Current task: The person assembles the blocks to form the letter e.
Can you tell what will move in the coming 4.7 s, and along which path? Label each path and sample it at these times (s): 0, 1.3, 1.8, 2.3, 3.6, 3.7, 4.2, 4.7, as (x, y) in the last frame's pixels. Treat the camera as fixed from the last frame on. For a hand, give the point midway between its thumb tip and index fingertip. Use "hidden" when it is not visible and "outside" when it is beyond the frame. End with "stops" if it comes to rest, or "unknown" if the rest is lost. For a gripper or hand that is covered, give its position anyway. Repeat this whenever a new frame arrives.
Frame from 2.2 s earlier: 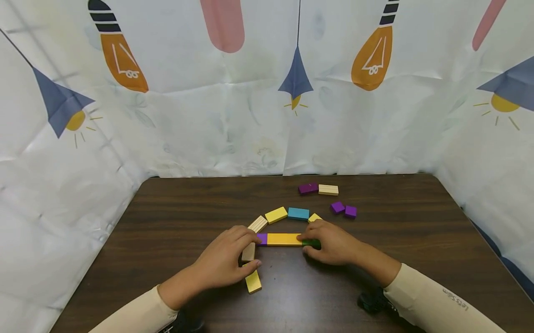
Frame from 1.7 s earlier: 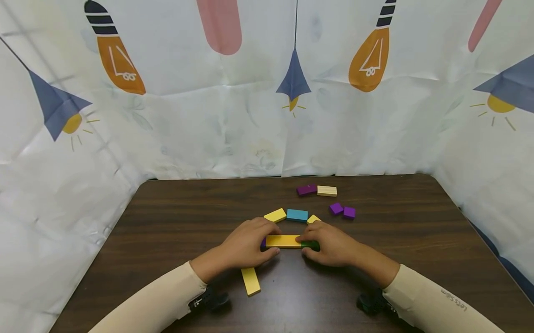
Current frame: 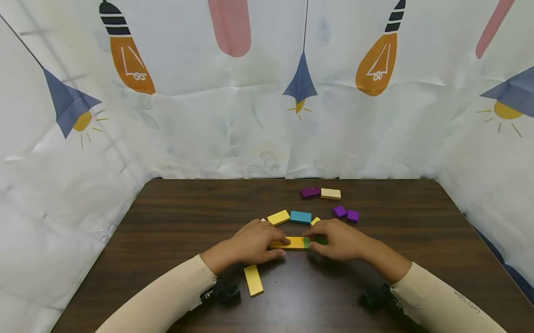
plain wooden rectangular block: (330, 193) (330, 193) hidden hidden (322, 237) (320, 241) (306, 262) (295, 272)
right hand: (295, 244) (319, 195) unknown

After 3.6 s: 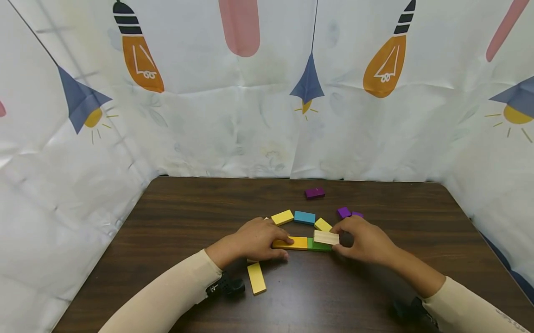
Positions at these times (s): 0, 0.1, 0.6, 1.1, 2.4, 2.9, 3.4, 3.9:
plain wooden rectangular block: (326, 238) (325, 241) (310, 262) (299, 271) (280, 296) (278, 300) stops
right hand: (323, 245) (321, 249) (306, 268) (294, 279) (273, 308) (270, 313) (274, 301) (289, 260)

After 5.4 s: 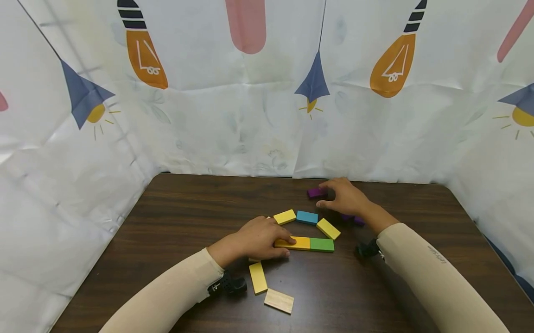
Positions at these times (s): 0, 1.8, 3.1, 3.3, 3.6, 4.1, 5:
dark purple rectangular block: (317, 192) hidden (324, 245) (323, 251) (323, 262) (319, 276) (313, 295)

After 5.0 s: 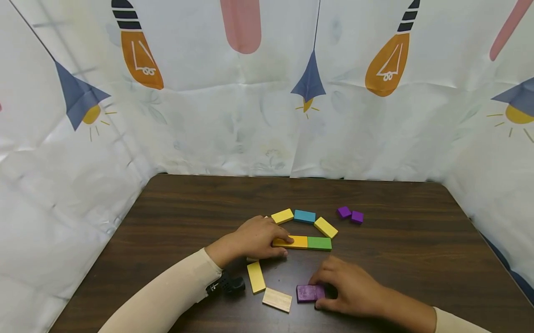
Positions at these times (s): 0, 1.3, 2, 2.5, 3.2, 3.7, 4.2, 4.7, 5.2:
small purple square block: (344, 213) (344, 213) (344, 213) (344, 213) (343, 212) (343, 212) (345, 215) (345, 229) (341, 248)
right hand: (301, 300) (296, 308) (315, 247) (329, 222) (333, 214) (332, 215) (334, 218) (333, 234) (329, 252)

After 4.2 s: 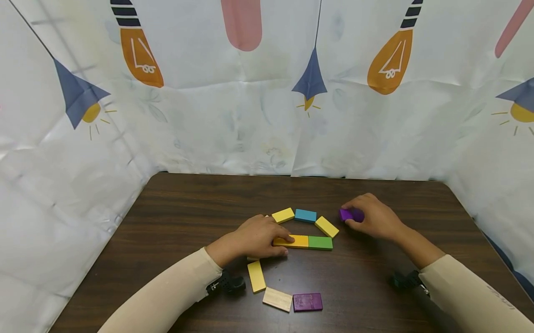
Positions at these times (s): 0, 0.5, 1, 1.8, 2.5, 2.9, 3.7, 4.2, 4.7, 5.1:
small purple square block: (346, 215) (346, 229) (342, 248) (335, 268) (331, 285) (330, 291) (329, 296) stops
right hand: (335, 218) (334, 234) (330, 251) (324, 273) (319, 289) (317, 296) (315, 302) (323, 271) (339, 235) (348, 220)

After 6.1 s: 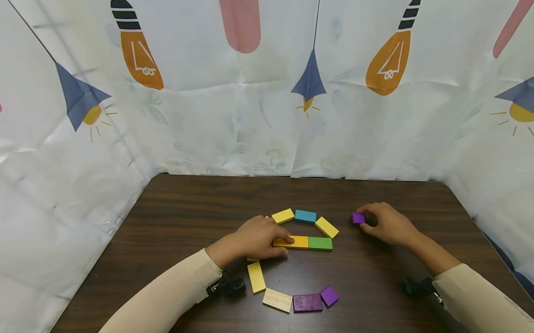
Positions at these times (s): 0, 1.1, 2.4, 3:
small purple square block: (358, 218) (347, 247) (339, 275) (339, 283)
right hand: (349, 221) (338, 251) (329, 278) (328, 285)

